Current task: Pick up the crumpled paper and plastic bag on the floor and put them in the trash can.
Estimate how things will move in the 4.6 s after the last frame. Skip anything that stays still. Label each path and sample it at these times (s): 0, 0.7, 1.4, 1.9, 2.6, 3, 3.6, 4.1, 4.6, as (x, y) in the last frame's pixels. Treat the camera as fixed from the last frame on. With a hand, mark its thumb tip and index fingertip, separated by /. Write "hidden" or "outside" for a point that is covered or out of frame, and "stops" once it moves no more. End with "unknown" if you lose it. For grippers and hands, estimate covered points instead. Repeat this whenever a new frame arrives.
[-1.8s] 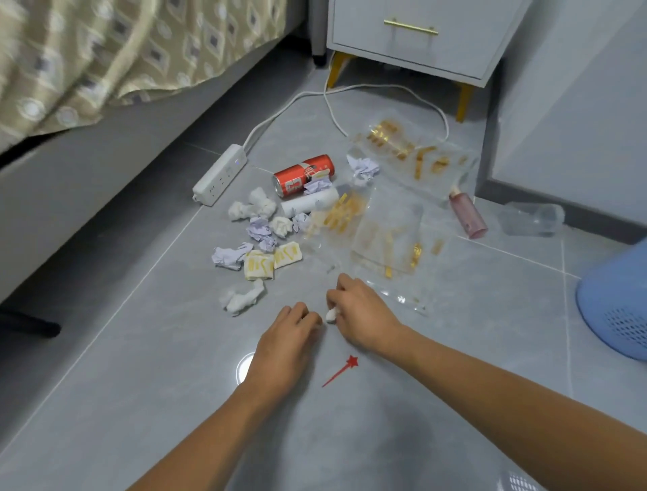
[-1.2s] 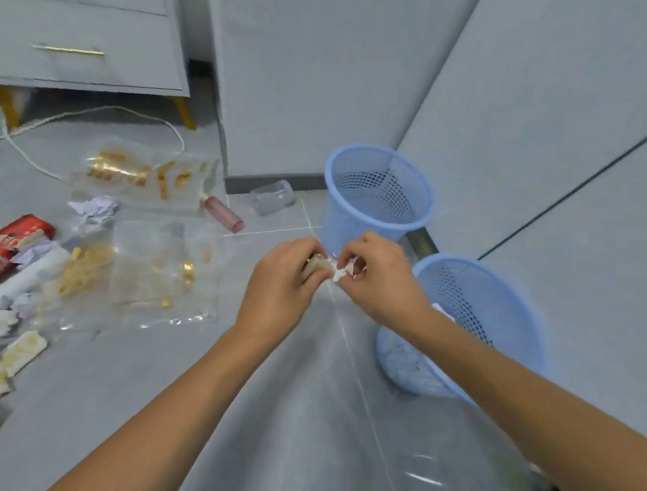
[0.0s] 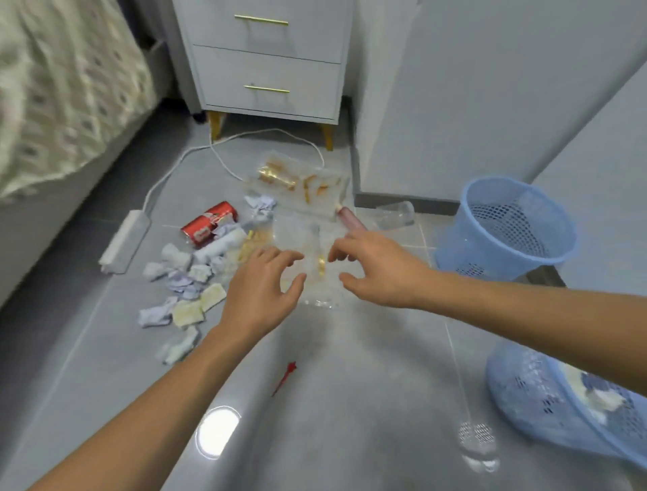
twisted white tissue: (181, 346) (176, 343) (215, 306) (499, 281) hidden hidden hidden hidden hidden
yellow-stained white pad: (187, 314) (188, 315) (246, 294) (498, 275) hidden hidden hidden hidden hidden
yellow-stained white pad: (212, 297) (215, 289) (235, 316) (226, 321) (226, 321) (226, 321) (218, 323) (276, 308) (600, 311)
long crumpled lavender paper: (158, 314) (158, 314) (158, 314) (158, 314) (158, 314) (158, 314) (137, 316) (242, 283) (594, 284)
left hand: (301, 274)/(299, 257) (188, 351)/(177, 332) (218, 312)/(215, 312) (493, 284)/(493, 281) (544, 332)/(528, 311) (307, 273)/(301, 260) (175, 321)/(164, 303) (239, 289)/(239, 291) (584, 290)/(571, 294)
right hand: (341, 276)/(333, 263) (201, 326)/(171, 308) (249, 296)/(232, 295) (525, 286)/(508, 274) (561, 338)/(549, 315) (323, 270)/(314, 255) (227, 331)/(214, 313) (278, 312)/(273, 303) (585, 312)/(589, 302)

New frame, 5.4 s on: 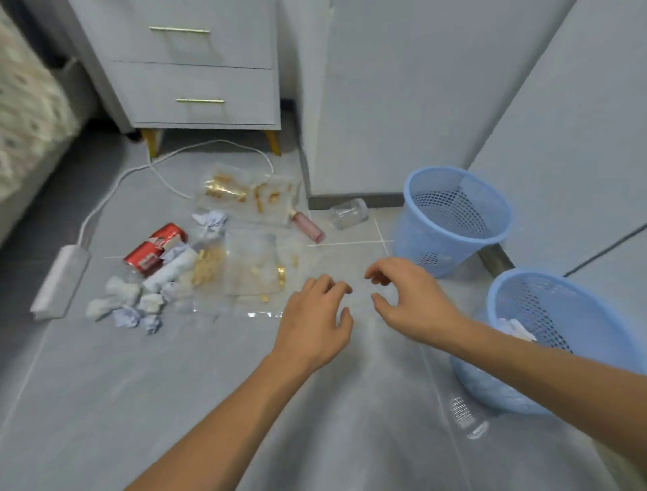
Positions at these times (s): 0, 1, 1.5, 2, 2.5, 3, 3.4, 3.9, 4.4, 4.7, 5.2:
crumpled white tissue clump: (113, 298) (111, 289) (108, 326) (271, 232) (576, 287) (540, 306) (510, 321) hidden hidden hidden hidden
bunch of crumpled lavender and white paper balls: (137, 316) (153, 331) (161, 339) (312, 270) (590, 329) hidden hidden hidden hidden hidden hidden
left hand: (346, 307)/(349, 288) (138, 312)/(130, 282) (114, 349)/(121, 341) (275, 265)/(279, 263) (564, 322)/(557, 313) (463, 321)/(460, 297) (294, 290)/(292, 276) (239, 276)/(239, 269) (224, 279)/(221, 272) (217, 294)/(216, 287) (260, 386)/(254, 383)
right hand: (375, 298)/(368, 281) (146, 335)/(131, 309) (154, 348)/(148, 339) (303, 276)/(302, 260) (573, 333)/(585, 320) (494, 321)/(494, 300) (330, 283)/(327, 265) (290, 269)/(286, 256) (274, 267)/(280, 249) (251, 272)/(269, 242) (255, 275)/(257, 260)

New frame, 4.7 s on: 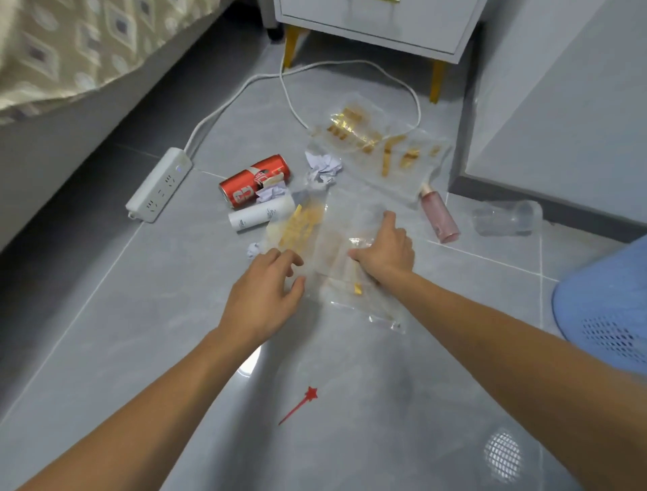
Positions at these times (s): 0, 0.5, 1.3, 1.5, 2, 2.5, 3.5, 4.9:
small clear plastic bag: (349, 243) (351, 259) (600, 251) outside outside outside hidden hidden
red star-topped pick: (300, 404) (311, 399) (523, 335) outside outside hidden hidden hidden
large clear plastic bag with gold print: (332, 258) (332, 258) (332, 258) (332, 258) (332, 258) (332, 258) (343, 276) (381, 257)
left hand: (301, 275)/(303, 264) (312, 401)/(307, 394) (525, 343)/(541, 346) outside outside outside (286, 240)/(283, 211) (322, 229)/(333, 233)
right hand: (348, 251)/(383, 221) (352, 259)/(361, 240) (569, 272)/(569, 271) outside outside outside (407, 296)/(426, 271) (442, 266)/(429, 249)

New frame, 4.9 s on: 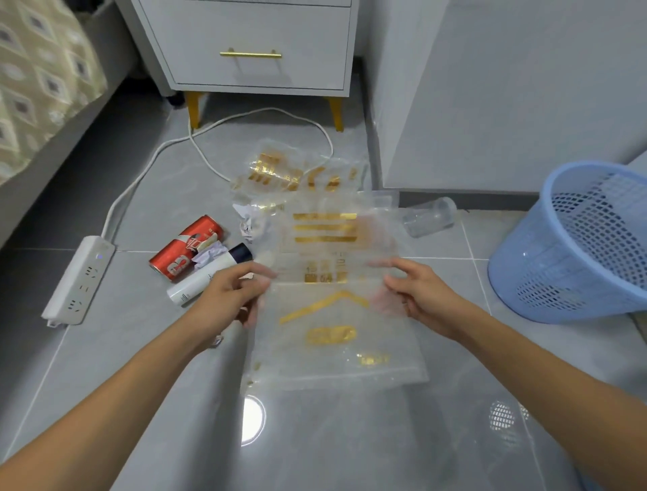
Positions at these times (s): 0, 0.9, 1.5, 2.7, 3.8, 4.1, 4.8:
large clear plastic bag with gold print: (329, 289) (341, 283) (336, 291) outside outside outside outside
left hand: (265, 279)/(276, 280) (286, 246)/(266, 231) (279, 266)/(303, 267) outside outside outside (592, 319)/(571, 289)
right hand: (386, 279)/(369, 268) (363, 281)/(360, 272) (387, 272)/(360, 266) outside outside outside (625, 261)/(620, 255)

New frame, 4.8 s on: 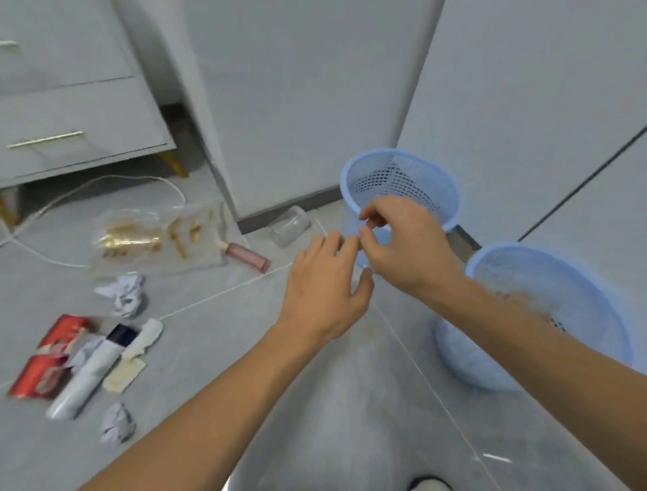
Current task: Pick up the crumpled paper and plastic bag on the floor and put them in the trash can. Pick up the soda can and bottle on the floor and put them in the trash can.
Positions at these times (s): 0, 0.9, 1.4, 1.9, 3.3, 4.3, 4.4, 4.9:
small crumpled lavender paper ball: (117, 424) (113, 431) (170, 356) (423, 271) hidden hidden hidden (518, 322)
folded white tissue: (144, 337) (112, 369) (190, 323) (468, 252) hidden hidden hidden (545, 327)
red soda can: (51, 356) (51, 356) (51, 356) (51, 356) (51, 356) (50, 308) (89, 285) (323, 146)
white bottle with dark cap: (93, 372) (93, 372) (93, 372) (93, 372) (93, 372) (142, 328) (165, 305) (363, 161)
left hand: (366, 270)/(355, 255) (132, 427)/(116, 418) (182, 355)/(178, 346) (443, 273)/(443, 254) (129, 351)/(129, 346) (78, 327)/(40, 305) (114, 282)/(79, 271) (341, 160)/(313, 91)
right hand: (366, 228)/(366, 224) (143, 376)/(129, 361) (208, 321)/(198, 323) (465, 259)/(463, 254) (182, 299)/(170, 292) (156, 321)/(143, 309) (170, 302)/(163, 286) (361, 148)/(372, 122)

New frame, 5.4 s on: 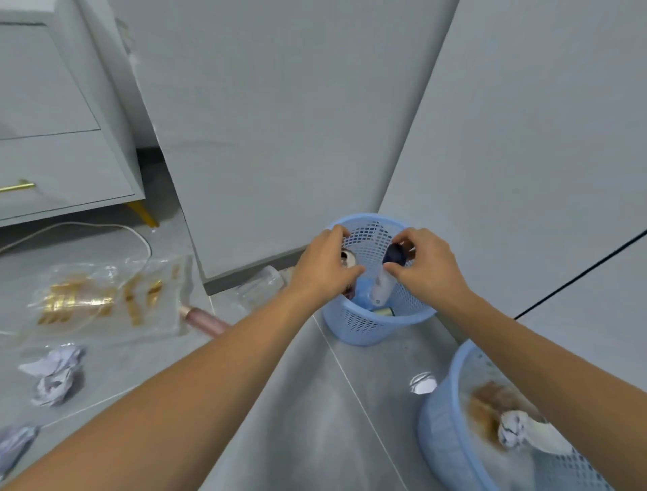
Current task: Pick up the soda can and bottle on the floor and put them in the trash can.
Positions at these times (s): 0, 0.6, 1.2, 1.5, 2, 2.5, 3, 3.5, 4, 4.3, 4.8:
red soda can: (348, 271) (391, 307) (391, 307) (391, 307) (391, 307) (391, 307) (391, 307) (391, 307) (391, 307) hidden hidden
crumpled lavender paper scrap: (14, 447) (14, 447) (14, 447) outside (14, 456) (214, 328) (510, 372) hidden hidden hidden hidden
crumpled white paper ball with black print: (56, 388) (56, 388) (56, 388) (48, 400) (97, 394) (262, 314) (546, 375) hidden hidden hidden hidden
left hand: (364, 269)/(349, 238) (164, 326)/(165, 314) outside outside (13, 459)/(6, 453) (214, 338)/(212, 326) (515, 390)/(507, 368) (434, 397)/(431, 367) (92, 403)/(93, 377) outside outside
right hand: (386, 266)/(393, 247) (217, 282)/(216, 276) (52, 403)/(49, 377) (39, 426)/(12, 399) (78, 418)/(68, 394) (239, 335)/(241, 305) (519, 388)/(526, 361) (463, 387)/(447, 353) (132, 360)/(130, 336) (27, 407)/(8, 378) (77, 384)/(63, 391)

